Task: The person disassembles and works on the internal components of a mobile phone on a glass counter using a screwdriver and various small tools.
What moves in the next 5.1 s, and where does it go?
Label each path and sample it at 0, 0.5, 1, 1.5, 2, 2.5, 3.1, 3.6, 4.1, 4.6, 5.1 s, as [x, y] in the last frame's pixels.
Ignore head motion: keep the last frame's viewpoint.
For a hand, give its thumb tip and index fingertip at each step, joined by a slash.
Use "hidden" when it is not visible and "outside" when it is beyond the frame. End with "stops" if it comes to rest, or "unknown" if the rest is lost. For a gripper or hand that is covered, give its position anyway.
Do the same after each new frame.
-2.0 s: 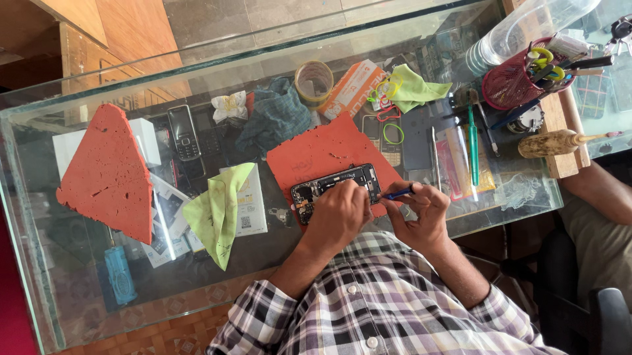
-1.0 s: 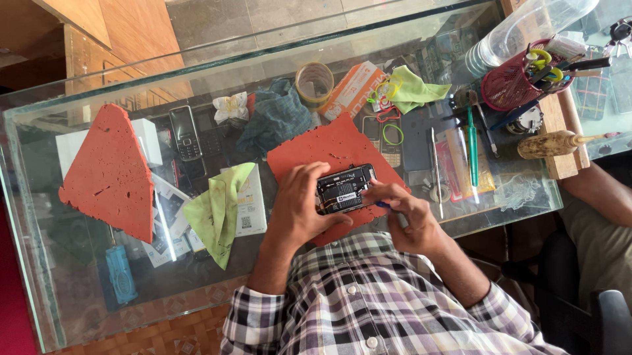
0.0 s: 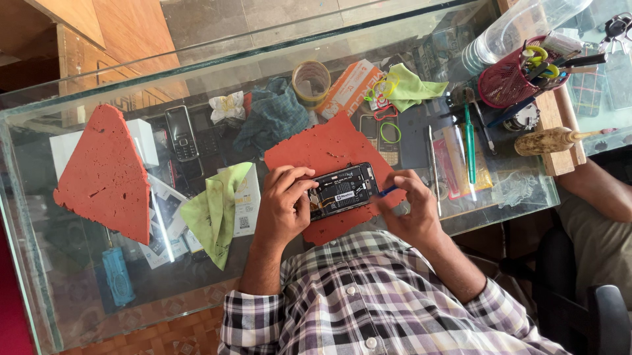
opened black smartphone: [335, 191] [336, 191] [331, 190] [332, 188] [338, 193] [345, 196] [356, 191] [355, 193] [354, 192] [345, 197] [346, 195]
blue precision screwdriver: [388, 190] [388, 193] [405, 184] [438, 171] [422, 148] stops
small black phone speaker module: hidden hidden hidden hidden hidden hidden hidden hidden [366, 174] [392, 171] [395, 179]
left hand: [302, 192]/[313, 185] [322, 191]/[327, 183] [370, 204]/[367, 198] [367, 194]/[364, 188] [325, 172]/[308, 151] [357, 215]/[336, 180] [343, 207]/[341, 178] [360, 214]/[339, 177] [354, 209]/[337, 177] [362, 218]/[330, 177] [357, 214]/[331, 170]
right hand: [379, 199]/[392, 174] [379, 203]/[397, 182] [395, 191]/[422, 169] [419, 181]/[456, 150] [424, 163]/[423, 140] [368, 180]/[370, 166] [369, 182]/[374, 170] [369, 182]/[369, 161] [362, 184]/[369, 164] [397, 160]/[391, 148] [408, 176]/[398, 157]

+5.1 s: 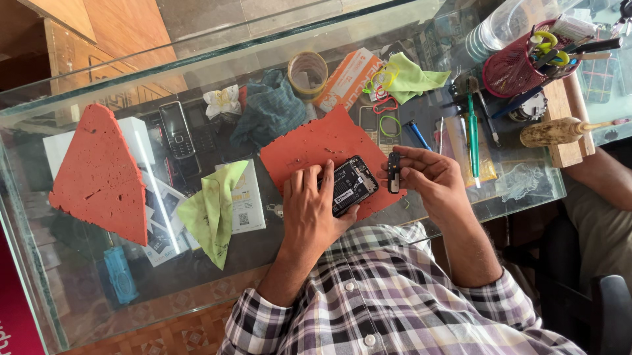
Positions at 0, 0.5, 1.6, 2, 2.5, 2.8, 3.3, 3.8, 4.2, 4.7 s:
opened black smartphone: [344, 189] [346, 189] [365, 210] stops
small black phone speaker module: [393, 172] [383, 170] hidden hidden [381, 168] stops
left hand: [355, 208]/[328, 164] [360, 206]/[332, 168] [377, 215]/[348, 187] [379, 214]/[349, 189] [382, 213]/[352, 186] [384, 216]/[349, 182] [389, 221]/[350, 179] [397, 236]/[354, 177] stops
right hand: [406, 169]/[396, 149] [392, 167]/[383, 163] [389, 185]/[385, 180] [392, 184]/[389, 185] [392, 181]/[392, 183] [388, 183]/[389, 182] [390, 181]/[386, 177] [399, 184]/[387, 174] stops

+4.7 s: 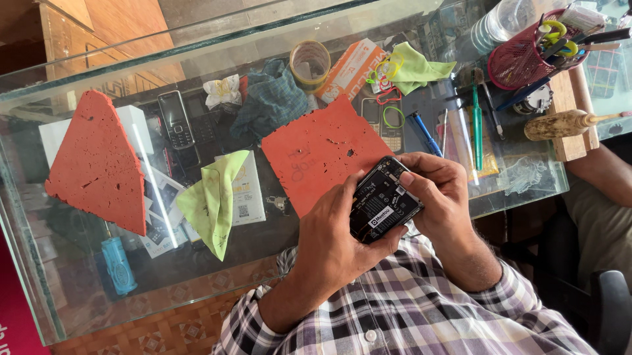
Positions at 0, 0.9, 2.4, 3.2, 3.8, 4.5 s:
opened black smartphone: [373, 205] [376, 200] [377, 199] [378, 200] [377, 201] [359, 193]
left hand: [403, 232]/[360, 170] [393, 211]/[360, 174] [396, 211]/[360, 172] [396, 207]/[363, 173] [400, 220]/[357, 171] [374, 214]/[341, 170]
right hand: [406, 176]/[389, 165] [400, 178]/[395, 170] [399, 176]/[394, 169] [401, 170]/[401, 171] [421, 168]/[390, 165] [402, 158]/[393, 156]

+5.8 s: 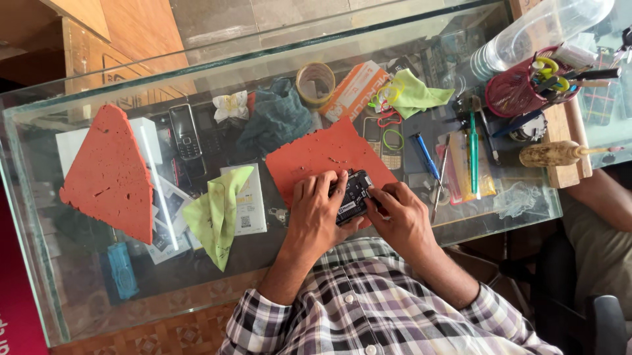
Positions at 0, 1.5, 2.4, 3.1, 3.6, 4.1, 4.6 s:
small black phone speaker module: [372, 197] [371, 194] [370, 187] [375, 193] [367, 190] [358, 194] [366, 188]
left hand: [363, 217]/[344, 172] [359, 221]/[363, 183] [371, 214]/[359, 181] [370, 215]/[367, 187] [370, 214]/[351, 179] [355, 186]/[352, 166] [349, 191]/[350, 165]
right hand: [368, 205]/[371, 189] [379, 207]/[369, 189] [376, 184]/[371, 174] [372, 185]/[376, 187] [369, 201]/[365, 199] [361, 203]/[360, 205] [368, 199]/[367, 182]

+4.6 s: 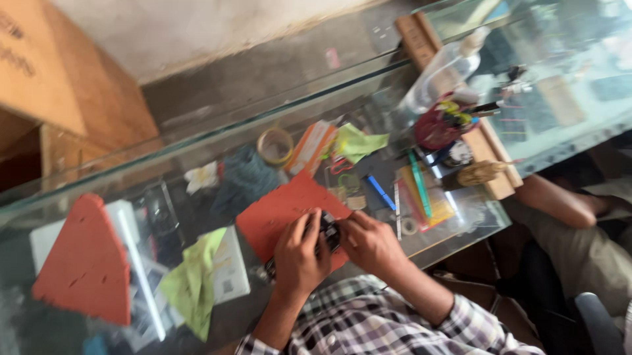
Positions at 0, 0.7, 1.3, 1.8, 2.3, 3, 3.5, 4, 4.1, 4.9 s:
opened black smartphone: [318, 237] [316, 235] [314, 236] [315, 237] [309, 240] [291, 242] [313, 242] stops
small black phone speaker module: [335, 227] [335, 223] [350, 211] [360, 209] [366, 216] [360, 250] [353, 226] [331, 231] stops
left hand: [320, 233]/[316, 208] [322, 232]/[312, 207] [326, 231]/[312, 208] [340, 246]/[312, 210] [323, 256]/[306, 217] [308, 251]/[278, 223] [327, 257]/[312, 225] [329, 258]/[317, 229] stops
right hand: [340, 236]/[336, 221] [332, 235]/[328, 211] [350, 219]/[353, 212] [362, 218]/[364, 200] [365, 223]/[358, 216] [356, 251]/[343, 239] [357, 232]/[355, 215] [336, 242]/[329, 226] stops

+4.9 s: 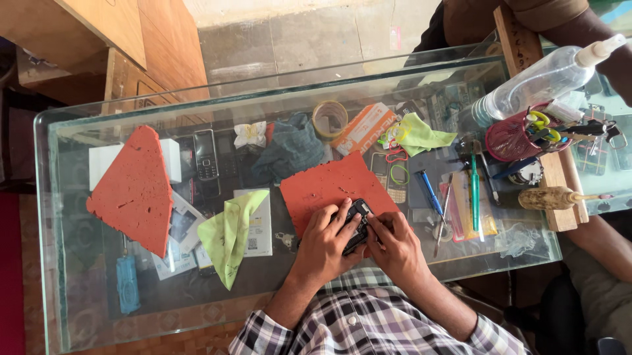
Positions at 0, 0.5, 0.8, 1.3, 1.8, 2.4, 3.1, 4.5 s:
left hand: [364, 247]/[357, 215] [366, 248]/[357, 213] [367, 249]/[358, 213] [361, 246]/[355, 203] stops
right hand: [369, 234]/[370, 216] [371, 233]/[370, 216] [371, 232]/[370, 214] [370, 231]/[369, 213] [372, 232]/[368, 214] [378, 230]/[371, 212] [384, 225]/[378, 210] [380, 222]/[378, 209]

